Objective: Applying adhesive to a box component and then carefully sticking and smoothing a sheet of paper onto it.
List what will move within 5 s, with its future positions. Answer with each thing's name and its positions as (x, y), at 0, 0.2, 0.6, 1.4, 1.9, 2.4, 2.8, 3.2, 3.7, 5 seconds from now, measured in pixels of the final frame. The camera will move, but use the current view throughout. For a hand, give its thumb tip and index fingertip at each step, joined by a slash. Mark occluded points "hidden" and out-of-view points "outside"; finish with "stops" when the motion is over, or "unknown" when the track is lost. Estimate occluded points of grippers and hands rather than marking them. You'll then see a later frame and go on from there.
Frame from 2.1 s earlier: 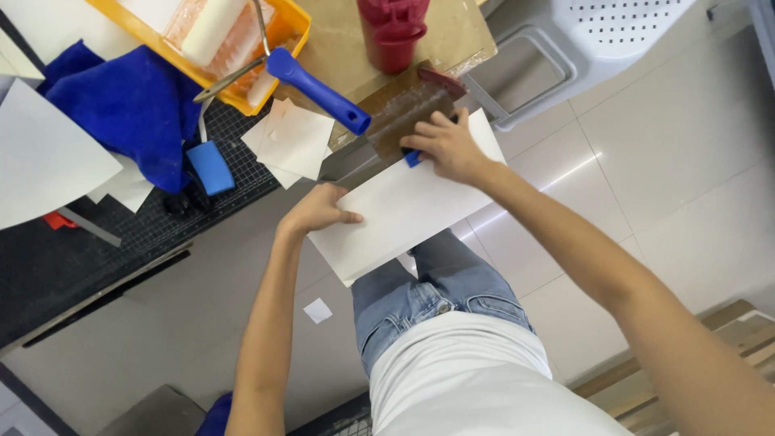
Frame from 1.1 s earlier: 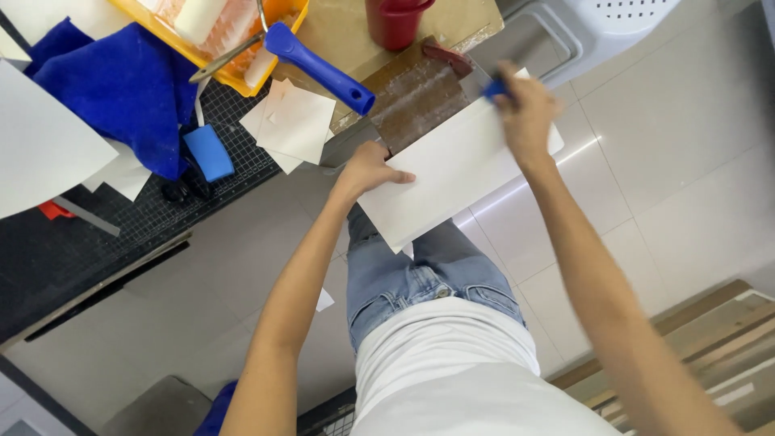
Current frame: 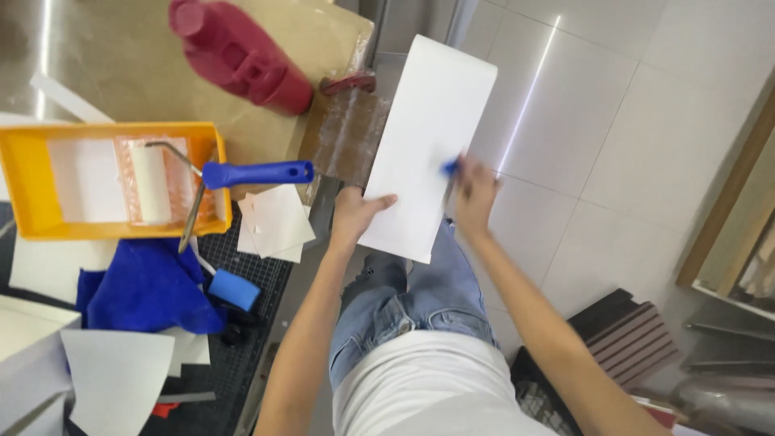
cardboard box frame wrapped in white paper: (426, 148) (428, 152) (425, 151) (406, 189) (405, 196) (400, 190) (402, 191) (410, 187) (400, 199) (393, 214)
blue squeegee with black felt edge: (455, 168) (483, 126) (484, 112) (450, 186) (475, 129) (468, 122) (396, 89) (407, 84) (442, 110) (365, 194)
left hand: (405, 198)/(377, 192) (401, 201)/(378, 195) (405, 203)/(380, 197) (379, 243)/(352, 230) (428, 164)/(440, 118) (406, 149)/(416, 107) (408, 150)/(397, 101) (409, 150)/(398, 100) (408, 150)/(399, 105) (385, 199)/(355, 193)
right hand: (460, 171)/(463, 155) (478, 133)/(496, 114) (478, 119)/(500, 104) (448, 182)/(458, 168) (469, 138)/(475, 118) (470, 119)/(457, 118) (404, 91)/(392, 93) (408, 92)/(398, 94) (437, 118)/(424, 125) (383, 174)/(364, 166)

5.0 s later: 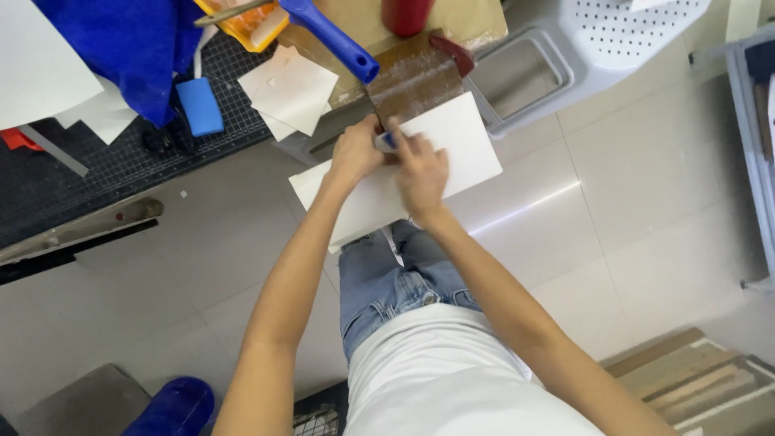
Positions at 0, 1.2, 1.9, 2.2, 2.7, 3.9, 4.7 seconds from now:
cardboard box frame wrapped in white paper: (394, 176) (397, 170) (397, 169) (399, 163) (400, 168) (440, 151) (445, 147)
blue squeegee with black felt edge: (389, 140) (502, 161) (465, 186) (485, 185) (465, 197) (479, 187) (500, 167)
left hand: (399, 159)/(382, 132) (460, 183)/(458, 143) (439, 196)/(456, 149) (436, 195)/(457, 152) (436, 196)/(459, 154) (399, 214)/(365, 177) (410, 209)/(380, 175)
right hand: (415, 139)/(411, 119) (502, 168)/(508, 145) (465, 194)/(470, 175) (464, 185)/(491, 180) (461, 190)/(483, 190) (466, 186)/(490, 182) (486, 179)/(497, 154)

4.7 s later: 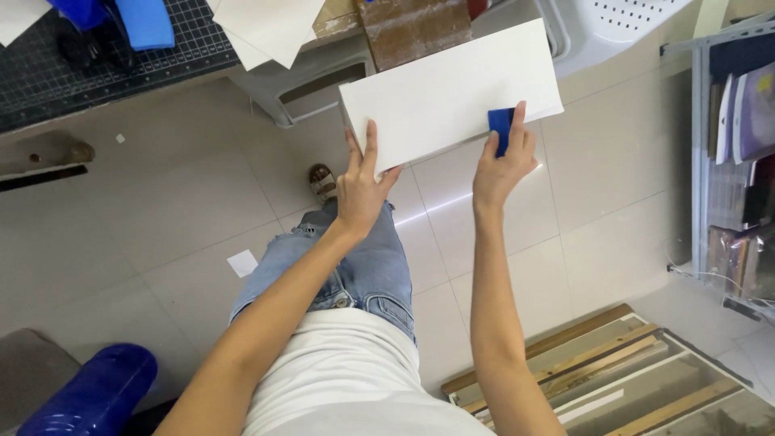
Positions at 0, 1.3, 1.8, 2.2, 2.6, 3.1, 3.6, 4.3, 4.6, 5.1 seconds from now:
cardboard box frame wrapped in white paper: (448, 97) (471, 86) (470, 77) (468, 71) (472, 72) (483, 84) (504, 71) (511, 79) (501, 87) (486, 94)
blue squeegee with black felt edge: (501, 127) (405, 142) (410, 118) (418, 134) (417, 141) (395, 71) (400, 76) (526, 95) (524, 120) (532, 120)
left hand: (400, 167)/(371, 122) (402, 172)/(367, 117) (388, 110)/(375, 96) (367, 68)/(384, 77) (372, 71)/(386, 87) (410, 106)/(371, 92) (390, 54)/(420, 69) (430, 67)/(438, 76) (443, 104)/(399, 56) (410, 125)/(387, 95)
right hand: (484, 140)/(502, 112) (416, 148)/(398, 135) (411, 117)/(397, 99) (424, 125)/(413, 120) (421, 135)/(411, 128) (392, 72)/(379, 55) (421, 78)/(429, 46) (508, 103)/(520, 92) (510, 123)/(534, 111) (520, 113)/(547, 114)

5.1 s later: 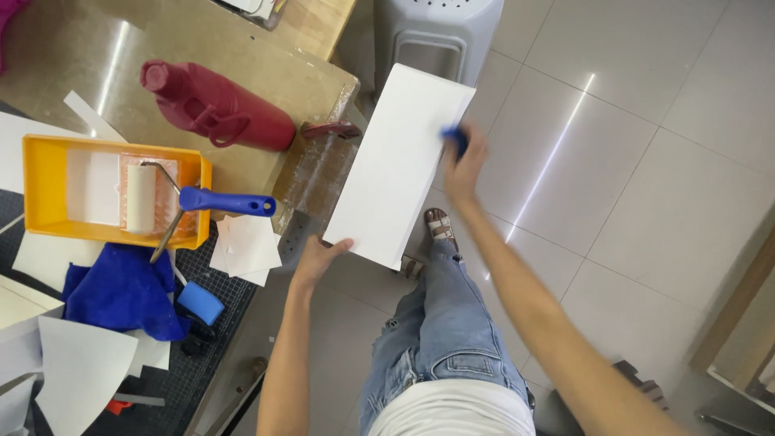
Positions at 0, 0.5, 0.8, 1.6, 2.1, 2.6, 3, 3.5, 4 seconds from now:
cardboard box frame wrapped in white paper: (400, 166) (359, 239) (360, 241) (356, 246) (377, 214) (383, 189) (400, 170) (356, 245) (367, 232)
blue squeegee with black felt edge: (455, 140) (401, 167) (342, 217) (390, 169) (481, 185) (460, 173) (496, 175) (439, 304) (304, 173)
left hand: (361, 240)/(344, 225) (330, 316)/(321, 300) (323, 318)/(315, 307) (319, 319)/(311, 308) (345, 281)/(324, 264) (392, 259)/(359, 235) (386, 265)/(335, 268) (336, 310)/(325, 301) (389, 286)/(390, 299)
right hand: (443, 145)/(463, 127) (395, 186)/(389, 162) (344, 221)/(330, 211) (381, 179)/(368, 169) (476, 157)/(468, 171) (446, 149)/(444, 164) (476, 165)/(465, 159) (407, 260)/(390, 264) (303, 180)/(275, 175)

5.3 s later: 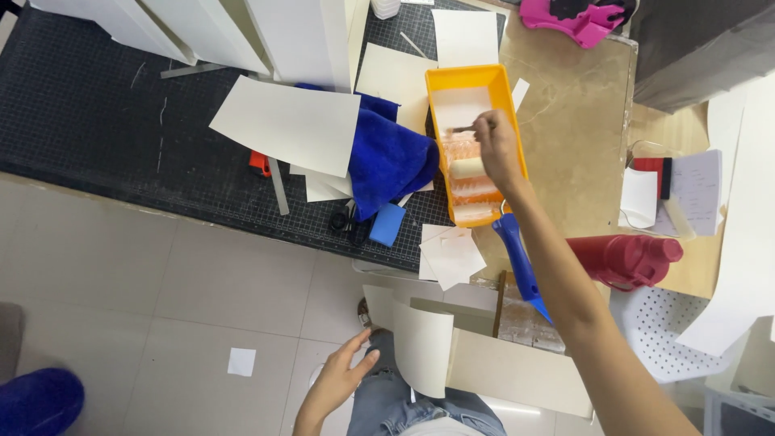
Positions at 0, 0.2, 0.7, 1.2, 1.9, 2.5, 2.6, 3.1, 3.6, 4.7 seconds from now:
cardboard box frame wrapped in white paper: (496, 369) (496, 369) (496, 369) (499, 353) (472, 346) (474, 353) (471, 354) stops
thin glue brush: (469, 128) (488, 144) (506, 128) (683, 322) (649, 356) (619, 336) (630, 341) (625, 394) (610, 412) (613, 357)
left hand: (377, 351)/(369, 330) (370, 355)/(362, 334) (432, 399)/(422, 373) (585, 435)/(589, 402) (570, 391)/(587, 371) (587, 405)/(591, 390) (584, 410)/(583, 393) (558, 400)/(566, 391) (549, 409)/(563, 393) (543, 410)/(563, 393)
right hand: (483, 121)/(479, 127) (505, 126)/(502, 135) (528, 112)/(522, 120) (718, 337)/(759, 345) (676, 386)/(668, 385) (600, 356)/(616, 357) (623, 364)/(626, 361) (623, 401)/(627, 403) (611, 406)/(615, 420) (612, 359)/(611, 373)

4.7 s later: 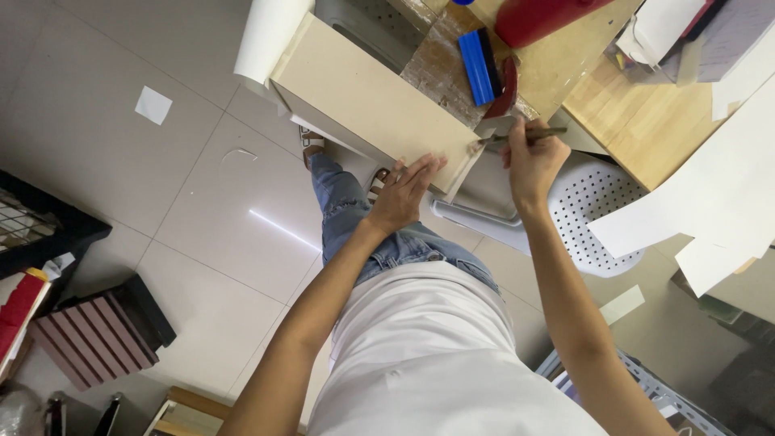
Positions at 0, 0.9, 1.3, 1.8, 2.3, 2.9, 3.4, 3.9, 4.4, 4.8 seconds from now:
cardboard box frame wrapped in white paper: (369, 107) (375, 114) (377, 109) (377, 109) (377, 109) (377, 109) (376, 94) stops
blue squeegee with black felt edge: (480, 67) (480, 67) (480, 67) (480, 71) (436, 76) (432, 219) (401, 213) (468, 144) (464, 153) (464, 173)
thin glue brush: (518, 137) outside outside stops
left hand: (414, 185)/(441, 161) (389, 189)/(414, 158) outside outside outside outside (417, 173)/(461, 127) (413, 170)/(457, 132) stops
right hand: (515, 120)/(505, 139) outside outside (474, 101)/(488, 71) (444, 77)/(456, 65) (449, 214)/(462, 198) (417, 209)/(447, 183) (489, 156)/(498, 137) (483, 171)/(492, 154) (473, 183)/(486, 171)

